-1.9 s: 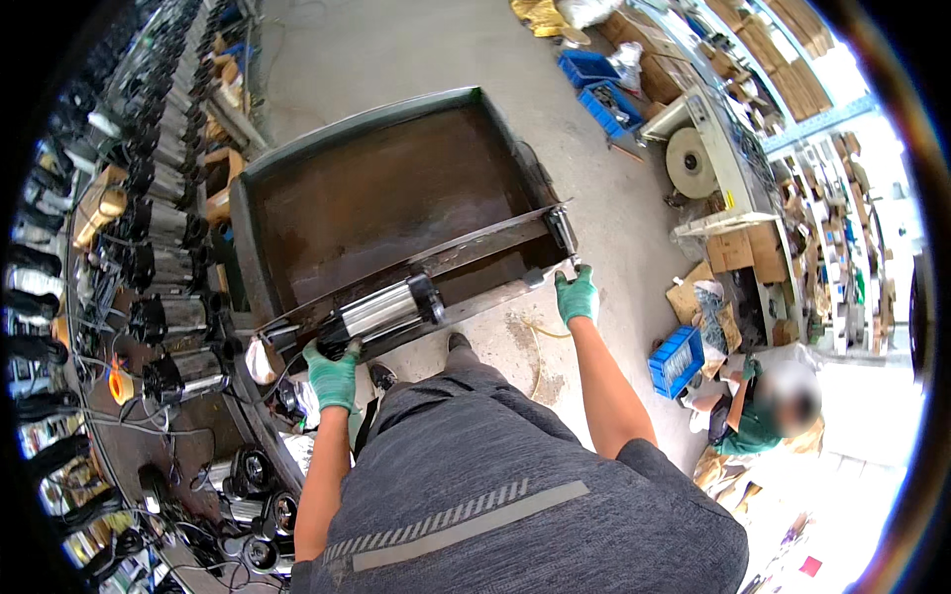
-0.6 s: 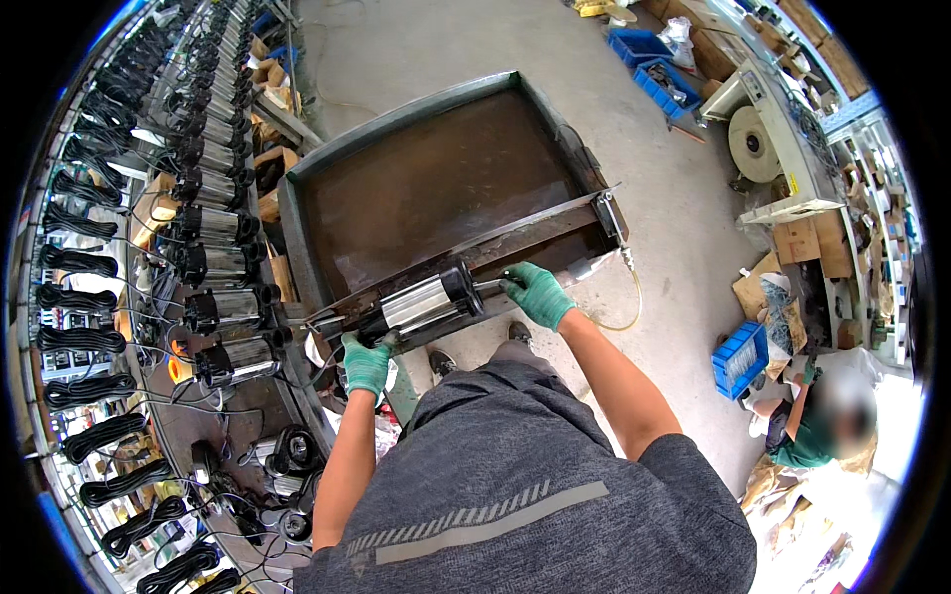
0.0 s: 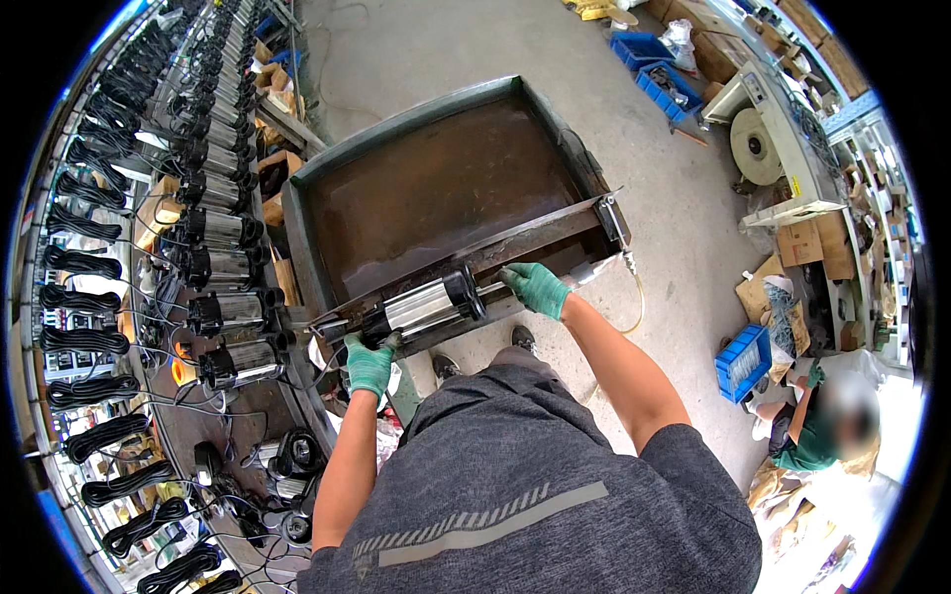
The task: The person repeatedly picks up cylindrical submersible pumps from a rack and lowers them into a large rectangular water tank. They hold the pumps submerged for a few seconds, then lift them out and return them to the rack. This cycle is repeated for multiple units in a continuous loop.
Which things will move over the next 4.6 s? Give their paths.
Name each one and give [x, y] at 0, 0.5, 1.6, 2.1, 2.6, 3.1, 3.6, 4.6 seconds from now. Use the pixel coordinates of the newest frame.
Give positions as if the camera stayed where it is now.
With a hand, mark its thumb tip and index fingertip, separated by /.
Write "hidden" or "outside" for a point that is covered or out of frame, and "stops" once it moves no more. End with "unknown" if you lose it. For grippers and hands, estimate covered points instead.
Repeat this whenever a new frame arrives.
steel and black cylindrical pump: [421, 306] [425, 306] [438, 302] [441, 299] [440, 299] [421, 311] stops
air inflator gun with hose: [614, 224] [614, 224] [614, 224] [614, 224] [614, 224] [614, 224] [601, 207] [524, 280]
left hand: [396, 336]/[369, 328] [399, 335]/[371, 329] [414, 331]/[379, 328] [415, 330]/[379, 328] [415, 330]/[379, 328] [402, 340]/[370, 331] stops
right hand: [502, 278]/[495, 278] [499, 269]/[507, 283] [518, 268]/[515, 272] [521, 269]/[517, 274] [529, 285]/[517, 260] [585, 248]/[594, 232] [594, 202]/[610, 195] [526, 264]/[520, 272]

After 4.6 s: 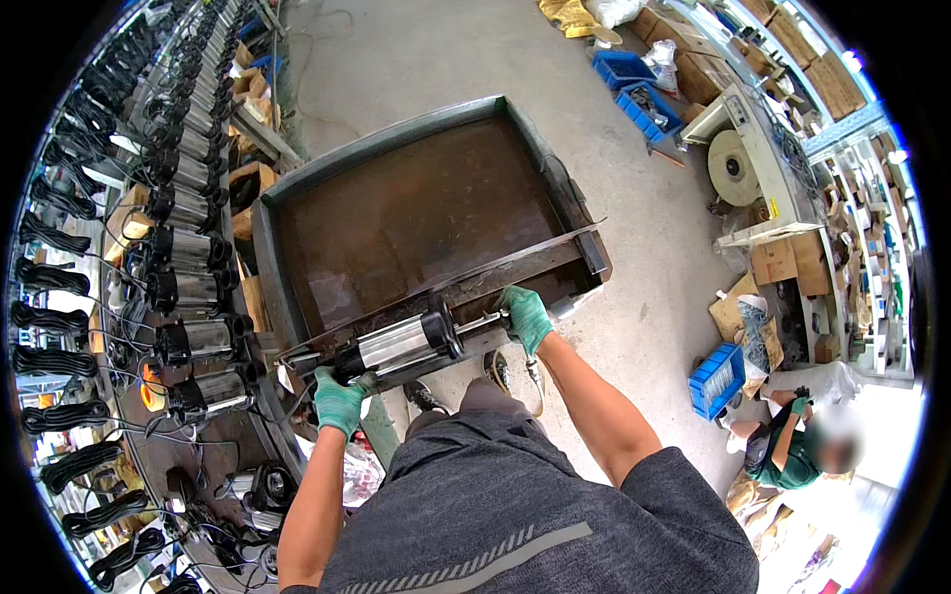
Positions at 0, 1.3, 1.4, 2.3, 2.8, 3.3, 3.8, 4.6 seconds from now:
steel and black cylindrical pump: [395, 345] [414, 338] [416, 336] [401, 344] stops
air inflator gun with hose: [502, 315] [592, 256] stops
metal T-handle air fitting: [299, 359] [299, 359] [299, 359] [307, 365] [322, 375] [320, 374] stops
left hand: [370, 377]/[339, 367] [382, 373]/[348, 366] [365, 367]/[343, 364] [307, 362]/[310, 361] [315, 371]/[323, 370] [327, 376]/[322, 357] [326, 379]/[327, 361] [310, 366]/[326, 357]
right hand: [504, 297]/[497, 305] [533, 251]/[540, 242] [472, 281]/[477, 268] [430, 298]/[434, 295] stops

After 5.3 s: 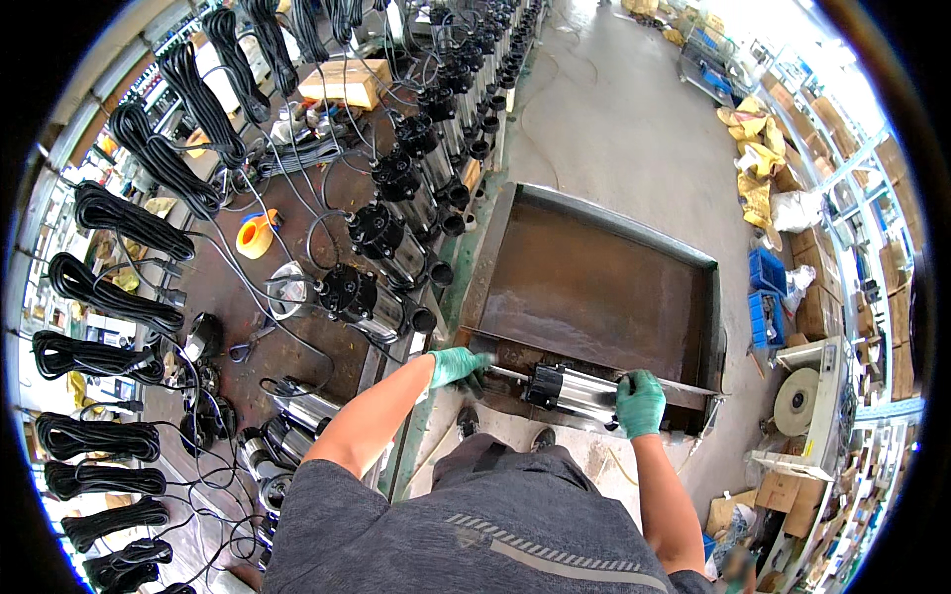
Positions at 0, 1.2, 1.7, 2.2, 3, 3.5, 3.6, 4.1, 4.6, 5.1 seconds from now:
air inflator gun with hose: [710, 414] [710, 414] [710, 414] [710, 414] [710, 414] [697, 421] [676, 425] [482, 375] [457, 365] [461, 364]
metal T-handle air fitting: [504, 373] [503, 374] [503, 373] [483, 367] [475, 363] [509, 372] stops
left hand: [496, 364]/[486, 381] [487, 382]/[482, 375] [490, 369]/[481, 383] [470, 368]/[472, 348] [458, 367]/[459, 341] [516, 392]/[515, 366] [559, 402]/[559, 369] [458, 338]/[473, 353] [450, 340]/[461, 355] [457, 337]/[461, 358]
right hand: [626, 381]/[629, 381] [623, 382]/[627, 382] [622, 380]/[625, 380] [615, 378]/[618, 381] [661, 393]/[668, 389] [694, 417]/[690, 417] [666, 423]/[667, 417] [596, 414]/[604, 394] [622, 380]/[621, 374] [626, 380]/[622, 375]

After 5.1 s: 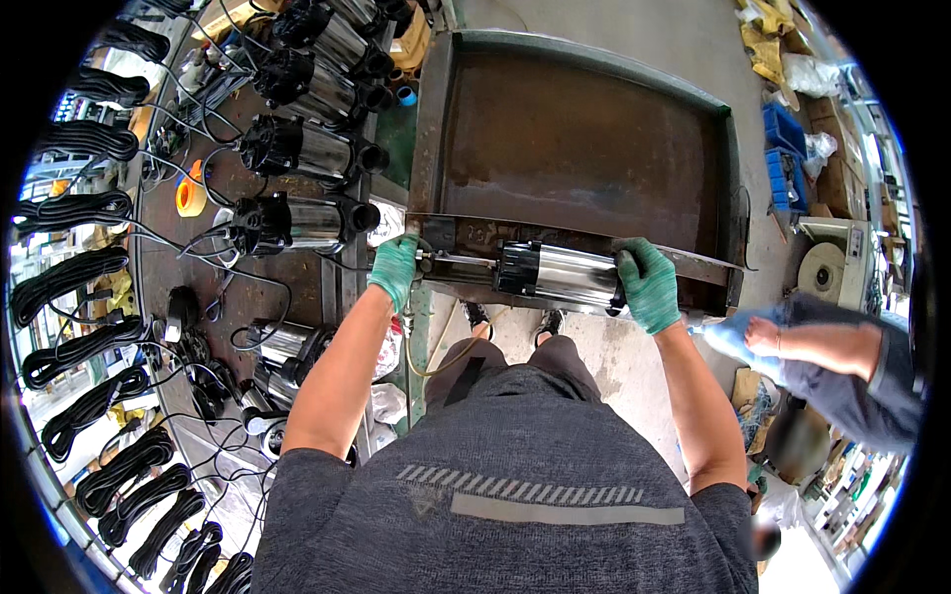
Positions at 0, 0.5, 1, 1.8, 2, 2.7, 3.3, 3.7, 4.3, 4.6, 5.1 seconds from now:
steel and black cylindrical pump: [569, 275] [570, 276] [562, 273] [577, 277] [577, 277] [589, 284] [636, 188] [596, 174] stops
air inflator gun with hose: [419, 258] [420, 259] [408, 256] [724, 291] [733, 290] stops
metal T-handle air fitting: [470, 261] [470, 261] [470, 261] [470, 261] [470, 261] [470, 261] [555, 167] [525, 166] [502, 172] stops
left hand: [413, 225]/[423, 247] [417, 228]/[426, 249] [397, 223]/[406, 233] [476, 286]/[477, 277] [425, 298]/[426, 288] [399, 317]/[388, 306] [499, 194]/[490, 187] [487, 186]/[476, 194] [481, 193]/[468, 200] [478, 188]/[465, 196] [475, 184]/[459, 194]
right hand: [624, 254]/[618, 248] [624, 254]/[618, 247] [606, 288]/[607, 268] [710, 321]/[716, 318] [709, 316]/[714, 312] [637, 269]/[636, 261] [672, 191]/[675, 176] [633, 178]/[637, 159] [677, 209]/[679, 197] [706, 222]/[708, 224] [701, 220]/[702, 228]

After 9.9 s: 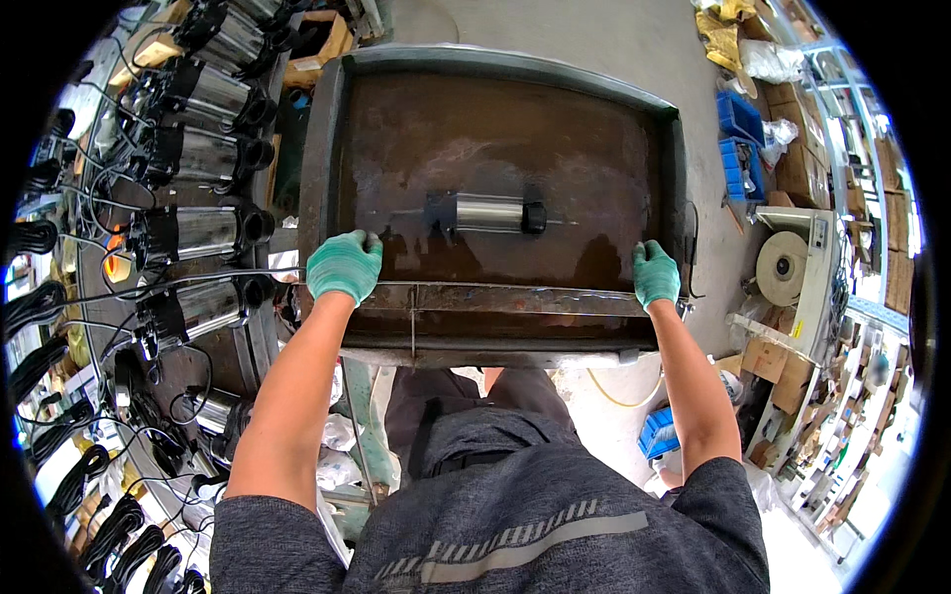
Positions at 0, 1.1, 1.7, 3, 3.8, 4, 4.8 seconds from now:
steel and black cylindrical pump: [487, 212] [481, 213] [516, 235] [461, 333] [479, 330] stops
metal T-handle air fitting: [404, 212] [403, 214] [384, 240] [359, 319] [376, 324] stops
left hand: [372, 238]/[362, 248] [383, 236]/[373, 245] [316, 224]/[308, 228] [340, 322]/[331, 298] [356, 337]/[356, 309] [351, 340]/[357, 316] [356, 308]/[357, 307]
right hand: [639, 243]/[644, 251] [533, 217]/[553, 196] [593, 225]/[606, 203] [504, 326]/[515, 302] [528, 315]/[529, 305] stops

